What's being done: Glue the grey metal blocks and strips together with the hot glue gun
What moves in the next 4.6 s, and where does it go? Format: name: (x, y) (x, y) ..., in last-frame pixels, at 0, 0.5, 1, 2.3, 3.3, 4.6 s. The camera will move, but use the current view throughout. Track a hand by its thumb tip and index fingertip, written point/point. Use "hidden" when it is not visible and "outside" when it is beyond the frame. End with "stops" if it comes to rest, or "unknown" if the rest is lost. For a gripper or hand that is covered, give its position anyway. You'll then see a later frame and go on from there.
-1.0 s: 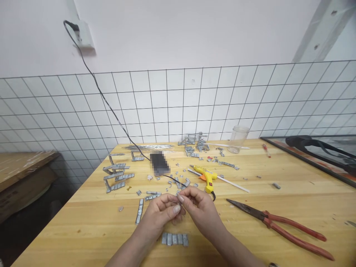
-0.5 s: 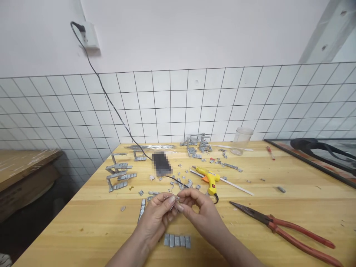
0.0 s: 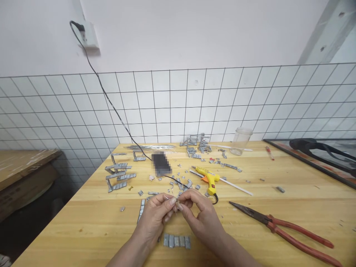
small grey metal piece: (177, 201) (179, 205) (181, 201) (181, 203) (181, 202) (170, 194)
left hand: (177, 198)/(175, 205) (183, 206)/(182, 209) (181, 205)/(183, 207) (188, 210)/(183, 211) (183, 205)/(181, 210) (172, 195)/(169, 195)
right hand: (181, 202)/(179, 207) (181, 201)/(182, 208) (182, 196)/(185, 204) (180, 198)/(185, 206) (180, 200)/(184, 203) (212, 200)/(207, 191)

